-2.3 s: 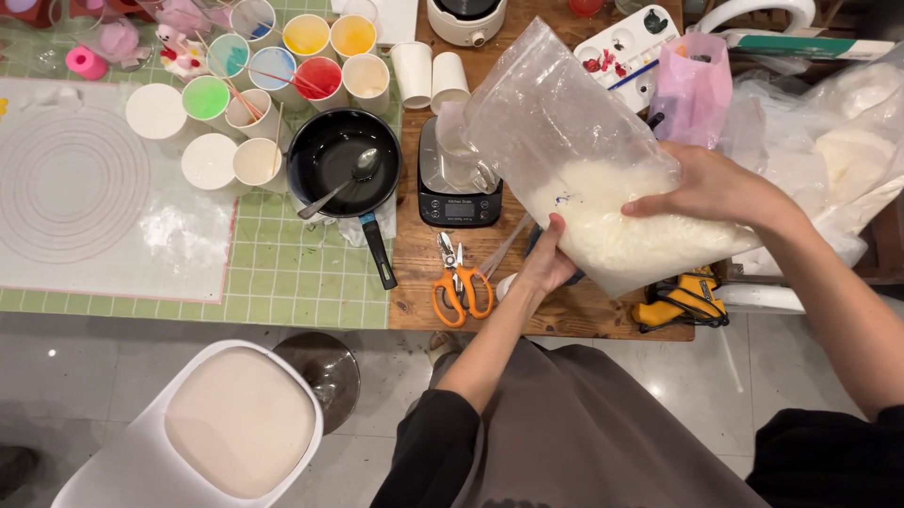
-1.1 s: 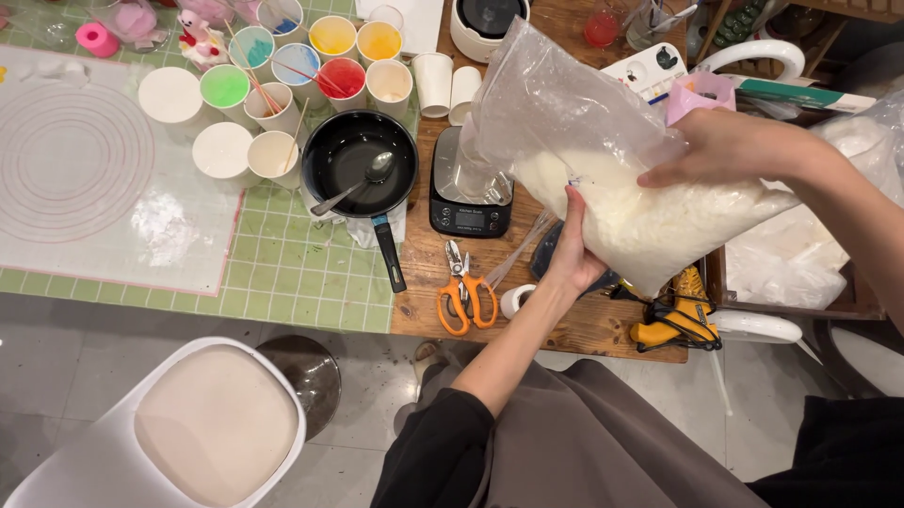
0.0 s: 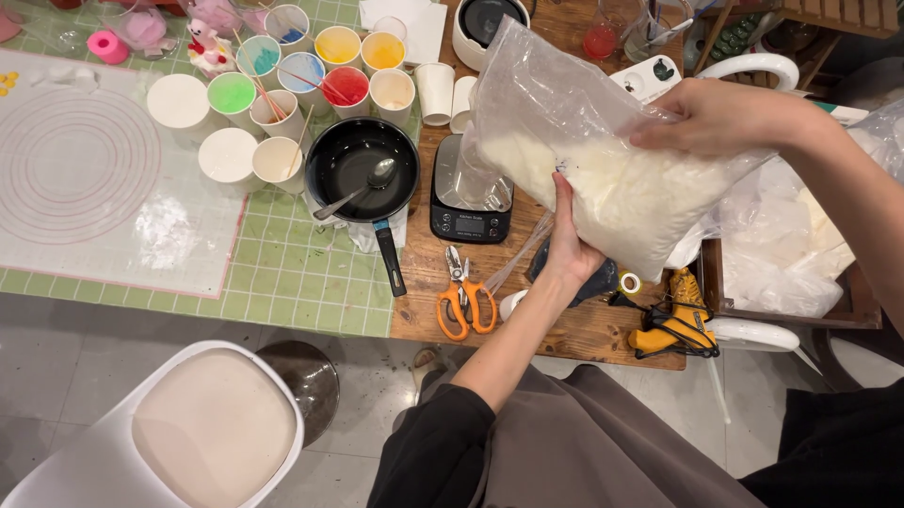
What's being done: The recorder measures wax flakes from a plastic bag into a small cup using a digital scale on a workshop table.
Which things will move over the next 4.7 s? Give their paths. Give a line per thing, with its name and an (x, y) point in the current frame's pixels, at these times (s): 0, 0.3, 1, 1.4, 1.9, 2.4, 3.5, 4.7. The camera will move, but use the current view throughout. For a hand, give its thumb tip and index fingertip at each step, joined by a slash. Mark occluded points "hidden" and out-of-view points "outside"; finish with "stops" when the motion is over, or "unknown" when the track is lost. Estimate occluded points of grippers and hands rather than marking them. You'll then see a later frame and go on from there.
left hand: (552, 176)/(604, 171) (552, 176)/(602, 171) (549, 176)/(610, 170) (541, 180)/(603, 167) (513, 178)/(569, 155) (514, 165)/(558, 150) (515, 168)/(559, 147) (507, 177)/(549, 149)
right hand: (629, 145)/(629, 138) (637, 142)/(631, 136) (638, 139)/(626, 132) (638, 132)/(626, 131) (632, 130)/(616, 132) (632, 121)/(616, 126) stops

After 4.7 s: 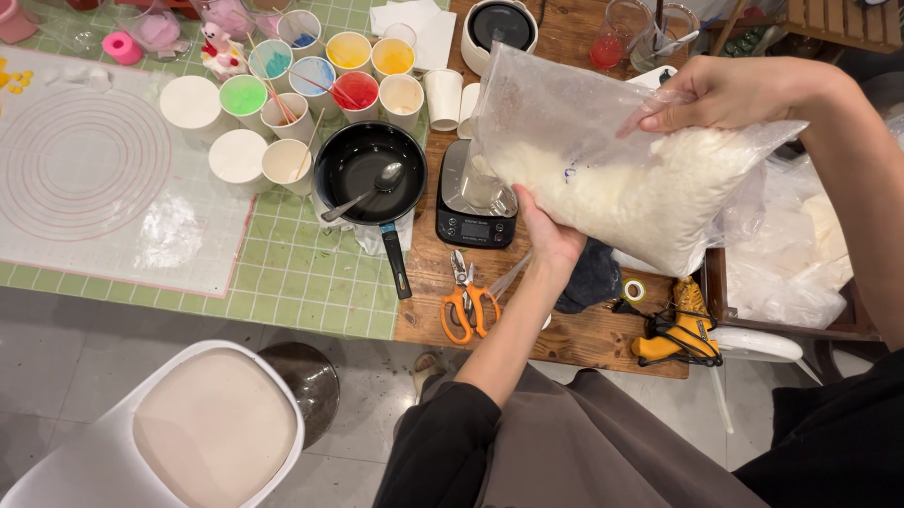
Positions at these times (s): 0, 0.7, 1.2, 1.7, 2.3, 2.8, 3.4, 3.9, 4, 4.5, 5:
clear zip bag of wax flakes: (613, 159) (615, 160) (612, 163) (614, 164) (619, 165) (619, 165) (619, 164) (620, 177) (621, 177) (605, 199) (632, 241)
left hand: (513, 186)/(554, 161) (519, 182)/(556, 162) (502, 175)/(539, 159) (506, 175)/(538, 161) (493, 167)/(538, 156) (497, 165)/(536, 153) (493, 163)/(525, 150) (503, 180)/(542, 162) (508, 183)/(544, 164) (508, 188)/(537, 175) (576, 213)/(569, 197)
right hand: (640, 132)/(626, 135) (642, 133)/(628, 137) (640, 137)/(627, 140) (640, 140)/(629, 144) (644, 140)/(630, 144) (646, 142)/(631, 143) (647, 144)/(630, 145) (661, 166)/(641, 164) (664, 170)/(644, 168) (665, 216)/(651, 208) (644, 297)/(651, 319)

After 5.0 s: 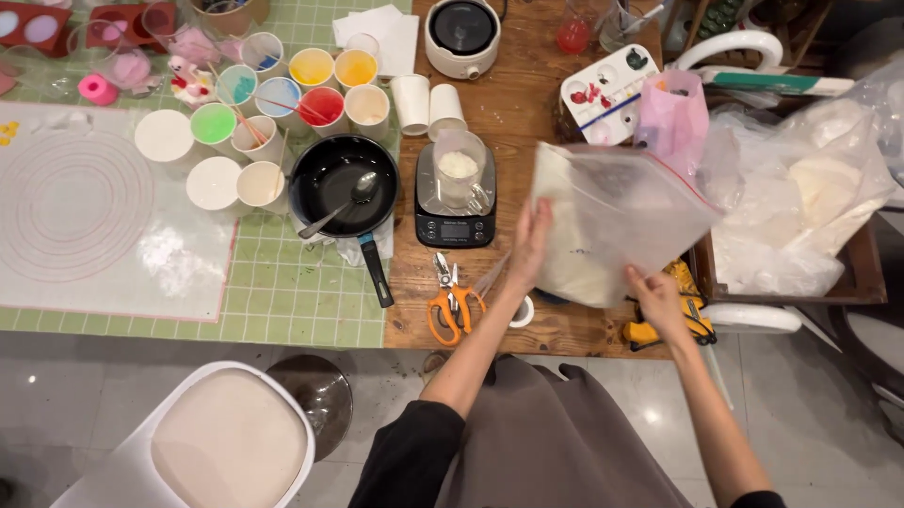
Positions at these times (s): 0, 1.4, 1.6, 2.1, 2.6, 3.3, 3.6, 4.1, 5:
clear zip bag of wax flakes: (610, 223) (606, 256) (601, 255) (591, 245) (586, 249) (587, 259) (596, 261) (601, 267) (601, 270)
clear measuring cup: (458, 165) (475, 165) (459, 161) (439, 150) (440, 150) (460, 159) stops
left hand: (542, 204)/(539, 186) (470, 190)/(469, 196) (454, 190)/(449, 196) (423, 163)/(431, 177) (430, 171)/(437, 180) (541, 207)/(542, 199) (550, 214)/(551, 203) (556, 211)/(554, 205) (571, 222)/(569, 218)
right hand: (633, 277)/(642, 298) (690, 252)/(692, 223) (689, 251)/(690, 225) (680, 261)/(687, 249) (677, 266)/(681, 258) (688, 284)/(691, 275) (685, 277)/(688, 275) (680, 282)/(686, 272) (666, 269)/(671, 264)

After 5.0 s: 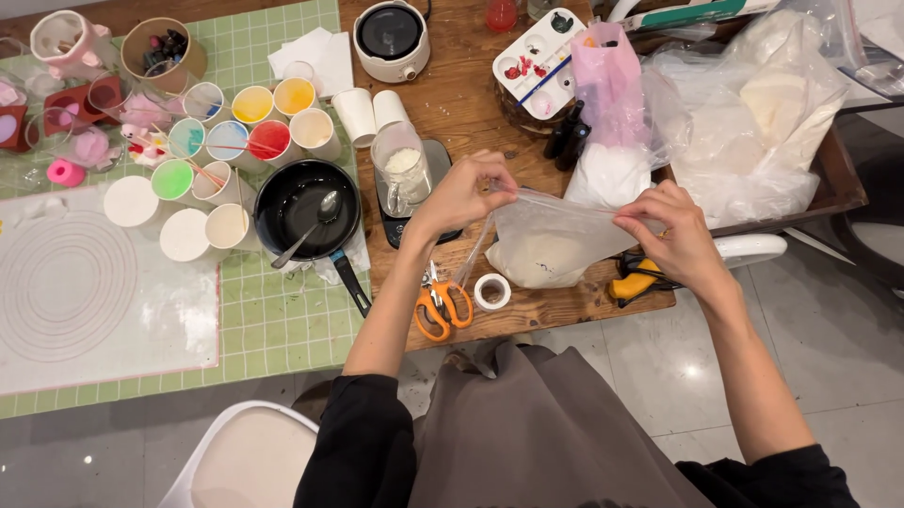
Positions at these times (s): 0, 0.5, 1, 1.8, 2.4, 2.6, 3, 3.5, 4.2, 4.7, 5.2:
clear zip bag of wax flakes: (554, 240) (548, 243) (543, 248) (538, 255) (536, 249) (541, 245) (572, 236) (827, 103) (738, 173) hidden hidden
clear measuring cup: (401, 164) (401, 164) (401, 164) (401, 164) (401, 164) (401, 164) (401, 164) (401, 164) (401, 164) (394, 166) (393, 19)
left hand: (513, 200)/(511, 196) (523, 205)/(518, 200) (528, 208)/(526, 201) (536, 213)/(531, 203) (511, 205)/(509, 201) (513, 201)/(505, 197) (537, 196)/(522, 198) (658, 78)/(666, 47) (360, 207)/(367, 194) (279, 226)/(293, 212) (290, 205)/(304, 197)
right hand: (617, 224)/(621, 217) (599, 222)/(604, 218) (573, 221)/(579, 215) (544, 219)/(549, 211) (519, 208)/(522, 201) (534, 209)/(536, 192) (615, 270)/(615, 225) outside (538, 198)/(531, 192) (427, 212)/(419, 220) (437, 57)/(430, 71)

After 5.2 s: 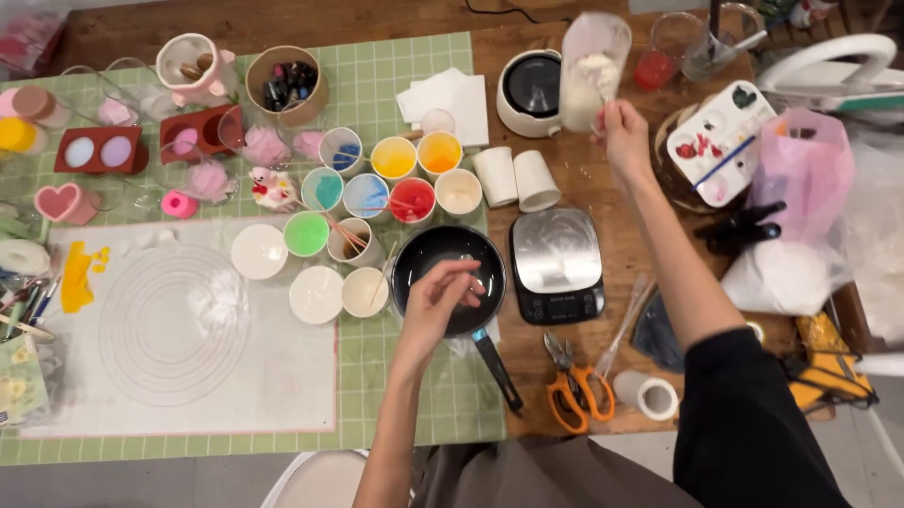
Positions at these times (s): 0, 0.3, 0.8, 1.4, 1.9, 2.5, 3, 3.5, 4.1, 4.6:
clear measuring cup: (593, 71) (566, 30) (559, 46) (548, 47) stops
white paper tub of pastel wax shapes: (323, 298) (323, 298) (323, 298) (323, 298) (323, 298) (323, 298) (323, 298) (323, 298) (323, 298) (312, 258)
round white paper lid: (316, 295) (316, 295) (316, 295) (316, 295) (316, 295) (316, 295) (316, 295) (316, 295) (316, 295) (300, 247)
left hand: (466, 278)/(478, 267) (432, 257)/(441, 243) (436, 247)/(443, 234) (446, 250)/(455, 239) (500, 263)/(493, 291) (282, 365)/(343, 357) (91, 316)/(77, 278) (249, 318)/(202, 267) (272, 300)/(227, 246) (323, 272)/(287, 216)
right hand: (609, 101)/(598, 115) (586, 55)/(575, 70) (582, 74)/(573, 88) (583, 68)/(577, 71) (546, 206)/(549, 209) (296, 377)/(304, 355) (324, 386)/(333, 371) (282, 341)/(281, 331) (281, 319)/(278, 310) (313, 293)/(324, 276)

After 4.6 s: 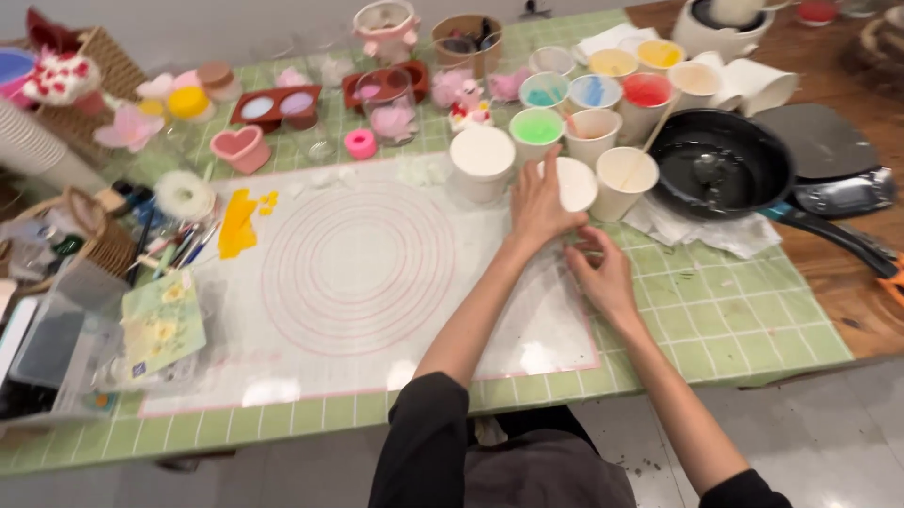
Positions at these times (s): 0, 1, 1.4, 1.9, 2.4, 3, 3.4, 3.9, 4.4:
white paper tub of pastel wax shapes: (568, 206) (493, 338) (490, 340) (491, 336) (516, 324) (535, 314) (556, 306) (545, 297) (533, 309)
round white paper lid: (568, 183) (480, 324) (478, 327) (473, 323) (485, 320) (405, 306) (428, 321) (425, 316) (431, 329)
left hand: (583, 222)/(554, 146) (489, 315)/(464, 268) (488, 316)/(465, 289) (497, 361)/(490, 266) (496, 358)/(503, 270) (357, 283)/(410, 271) (397, 288)/(405, 282) (414, 297)/(402, 283) (430, 299)/(423, 288)
right hand: (570, 252)/(577, 233) (492, 365)/(492, 284) (491, 365)/(485, 288) (478, 364)/(490, 275) (492, 360)/(504, 289) (508, 343)/(554, 277) (526, 322)/(582, 266) (519, 314)/(572, 268) (509, 325)/(558, 277)

